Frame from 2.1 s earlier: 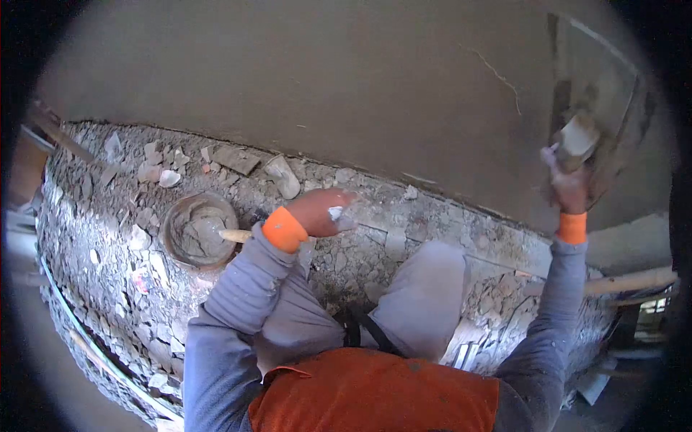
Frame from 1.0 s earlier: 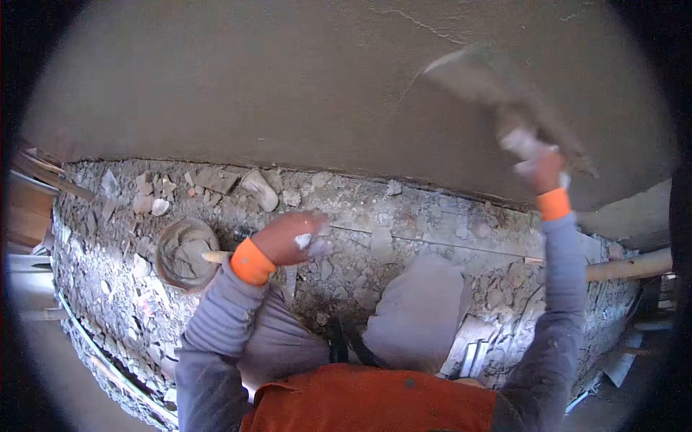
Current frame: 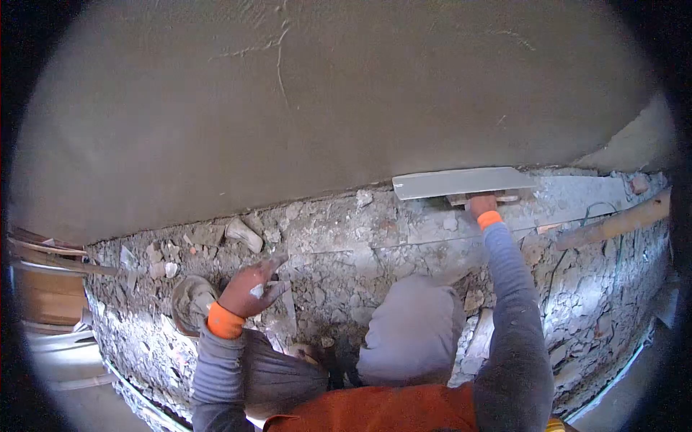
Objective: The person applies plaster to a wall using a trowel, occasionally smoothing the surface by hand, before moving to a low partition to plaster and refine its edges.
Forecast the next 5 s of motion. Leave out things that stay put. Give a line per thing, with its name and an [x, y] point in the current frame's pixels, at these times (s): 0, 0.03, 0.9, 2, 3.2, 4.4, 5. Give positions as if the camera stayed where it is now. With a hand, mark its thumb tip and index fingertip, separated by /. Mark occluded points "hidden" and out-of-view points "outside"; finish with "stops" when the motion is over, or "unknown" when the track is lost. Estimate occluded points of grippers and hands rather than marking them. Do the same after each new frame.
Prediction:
large rectangular plastering float with wooden handle: [465, 184] [465, 180] hidden outside [302, 196] [265, 226] [260, 210]
left hand: [286, 287]/[285, 258] [288, 287]/[287, 258] [299, 294]/[303, 267] [293, 295]/[297, 274] [298, 287]/[300, 259] [262, 321]/[258, 283] [263, 319]/[257, 284]

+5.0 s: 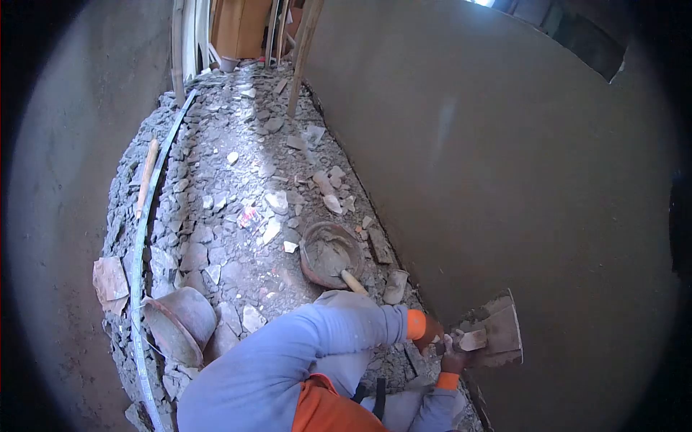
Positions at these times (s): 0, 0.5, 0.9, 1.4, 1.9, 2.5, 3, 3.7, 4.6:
large rectangular plastering float with wooden handle: [489, 334] [490, 341] [498, 346] [498, 345] [493, 341] [499, 349] [499, 350] [499, 350] [486, 342]
left hand: [419, 356]/[436, 342] [419, 355]/[432, 339] [418, 351]/[431, 340] [422, 354]/[434, 341] [417, 347]/[433, 335] [433, 333]/[438, 320] [519, 230]/[502, 193] [533, 223]/[522, 192] [491, 287]/[494, 256]
right hand: [445, 338]/[454, 334] [451, 346]/[462, 342] [459, 348]/[469, 345] [459, 347]/[467, 343] [454, 344]/[464, 340] [458, 349]/[470, 344] [455, 358]/[475, 348] [468, 363]/[479, 352] [450, 348]/[468, 342]

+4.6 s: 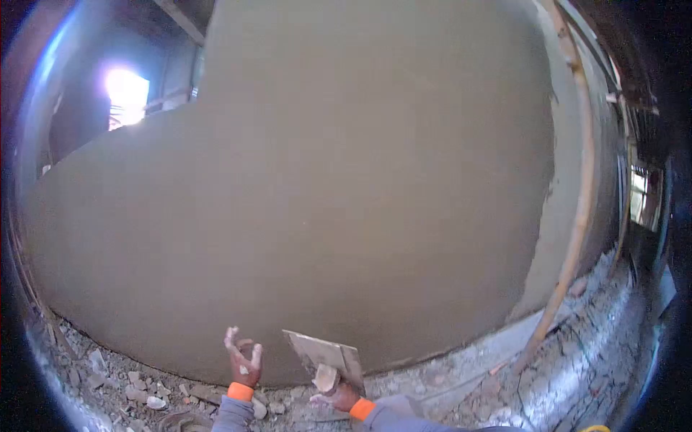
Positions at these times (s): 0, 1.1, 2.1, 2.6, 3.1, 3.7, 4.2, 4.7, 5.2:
large rectangular plastering float with wooden handle: [325, 362] [318, 359] [253, 346] [181, 317] [198, 324] [196, 333] [223, 339] [216, 356] [217, 361]
left hand: [257, 348]/[230, 330] [212, 351]/[206, 351] outside outside outside outside stops
right hand: [312, 398]/[318, 377] [304, 400]/[306, 383] [251, 374]/[248, 358] [181, 343]/[184, 333] [204, 365]/[205, 358] [198, 365]/[201, 362] [219, 367]/[225, 363] [222, 383]/[225, 378] [221, 379]/[223, 374]

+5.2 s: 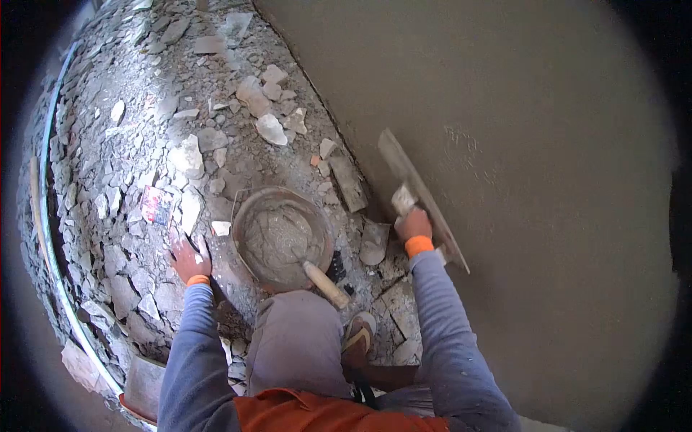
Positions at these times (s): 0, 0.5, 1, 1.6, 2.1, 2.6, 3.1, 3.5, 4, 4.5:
large rectangular plastering float with wooden handle: [422, 200] [547, 198] [370, 169] [397, 146] [412, 154] [645, 199] [437, 236] [468, 242] hidden [622, 220]
left hand: [199, 241]/[180, 236] [199, 240]/[181, 236] [198, 240]/[180, 234] [200, 237]/[181, 232] [200, 238]/[181, 232] [198, 243]/[179, 232] [198, 242]/[180, 236] [197, 247]/[180, 236] [194, 251]/[180, 238] [199, 256]/[184, 241]
right hand: [401, 220]/[408, 215] [491, 222]/[496, 225] [354, 184]/[363, 175] [375, 172]/[387, 170] [388, 178]/[400, 173] [631, 209]/[629, 211] [417, 262]/[424, 257] [446, 268]/[453, 265] unknown

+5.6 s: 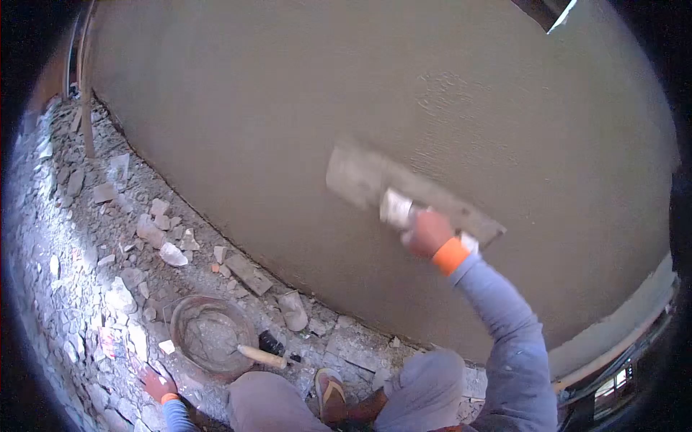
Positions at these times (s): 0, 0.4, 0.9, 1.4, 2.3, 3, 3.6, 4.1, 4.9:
large rectangular plastering float with wooden handle: [411, 200] [570, 124] [506, 97] [552, 159] [481, 50] [431, 44] [518, 80] [582, 174] [437, 202]
right hand: [412, 236]/[417, 228] [573, 133]/[572, 133] [509, 105]/[509, 108] [560, 169]/[558, 169] [504, 56]/[509, 49] [405, 64]/[412, 63] [505, 72]/[508, 83] [592, 172]/[589, 175] [434, 241]/[444, 228]

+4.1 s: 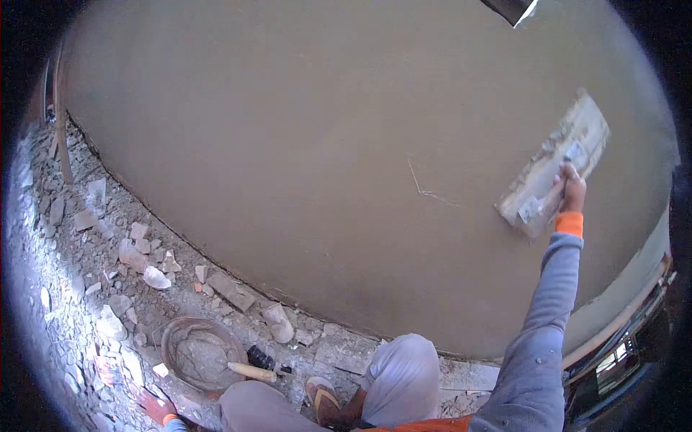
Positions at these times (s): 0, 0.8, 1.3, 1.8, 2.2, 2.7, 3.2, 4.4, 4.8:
large rectangular plastering float with wooden handle: [555, 165] [407, 207] [591, 211] [387, 249] [301, 269] [269, 257] [219, 253] [218, 246] [140, 253]
left hand: [162, 400]/[141, 390] [159, 395]/[143, 391] [157, 394]/[142, 391] [159, 393]/[143, 388] [151, 392]/[143, 387] [129, 417]/[126, 421] unknown
right hand: [566, 162]/[562, 166] [407, 246]/[416, 232] [588, 208]/[587, 214] [384, 291]/[388, 278] [313, 328]/[312, 305] [289, 315]/[287, 290] [239, 317]/[242, 291] [223, 320]/[222, 294] [236, 345]/[231, 329]

